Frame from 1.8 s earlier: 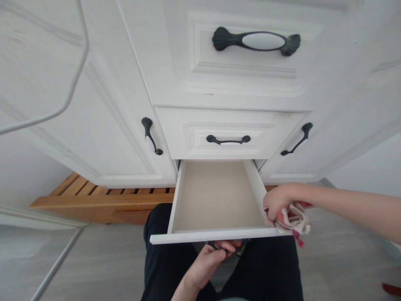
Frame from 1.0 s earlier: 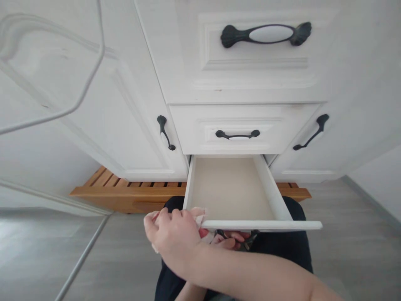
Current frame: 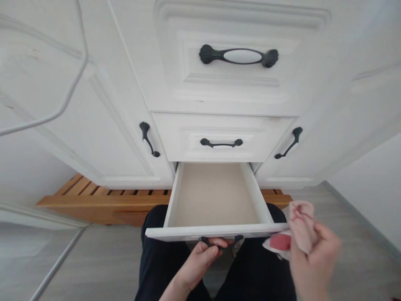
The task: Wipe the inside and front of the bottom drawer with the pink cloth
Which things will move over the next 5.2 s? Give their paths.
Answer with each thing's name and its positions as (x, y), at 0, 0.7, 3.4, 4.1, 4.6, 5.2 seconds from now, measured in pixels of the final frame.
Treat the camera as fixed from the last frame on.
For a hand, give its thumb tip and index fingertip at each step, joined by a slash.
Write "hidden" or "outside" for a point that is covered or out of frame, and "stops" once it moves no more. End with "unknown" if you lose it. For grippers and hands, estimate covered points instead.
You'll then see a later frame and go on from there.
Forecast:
pink patterned cloth: (298, 227) (232, 170) (186, 185) (255, 173) (244, 187) (238, 233)
white drawer with black handle: (216, 213) (212, 176) (216, 176) stops
left hand: (219, 249)/(225, 247) (209, 182)/(214, 184) (213, 237)/(214, 240) unknown
right hand: (293, 230)/(300, 226) (227, 176)/(235, 163) (194, 191)/(181, 188) (260, 181)/(247, 178) (248, 197)/(236, 187) (247, 224)/(240, 226)

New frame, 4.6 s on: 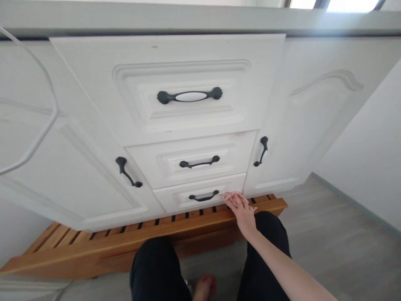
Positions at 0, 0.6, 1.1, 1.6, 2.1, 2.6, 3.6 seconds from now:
pink patterned cloth: (234, 199) (234, 253) (223, 265) (221, 260) (214, 256) (217, 261) (225, 252)
left hand: (215, 271)/(214, 279) (212, 276)/(211, 259) (218, 259)/(215, 259) (210, 250)/(211, 251) (203, 246)/(200, 249) (216, 244)/(213, 244) (212, 256)/(208, 250)
right hand: (239, 209)/(226, 200) (241, 240)/(235, 244) (229, 254)/(223, 245) (237, 241)/(219, 240) (232, 247)/(220, 244) (224, 254)/(214, 248) (238, 243)/(225, 243)

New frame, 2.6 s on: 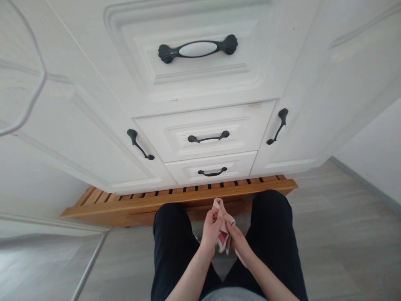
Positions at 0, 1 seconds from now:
pink patterned cloth: (222, 226) (230, 220)
left hand: (222, 213)/(220, 213) (218, 221)/(215, 217)
right hand: (229, 221)/(220, 216) (243, 214)/(230, 213)

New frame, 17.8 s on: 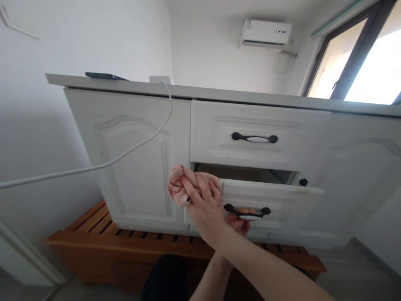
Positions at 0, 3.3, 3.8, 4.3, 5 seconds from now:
pink patterned cloth: (189, 185) (193, 186) (252, 201) (272, 214) (306, 287)
white drawer with black handle: hidden (243, 207) (243, 207) (255, 215) (259, 232)
white drawer with black handle: (247, 206) (238, 185) stops
right hand: (187, 202)/(178, 190) (198, 197)/(186, 188) (257, 206)/(244, 201) (270, 225)/(264, 211) outside/(297, 274)

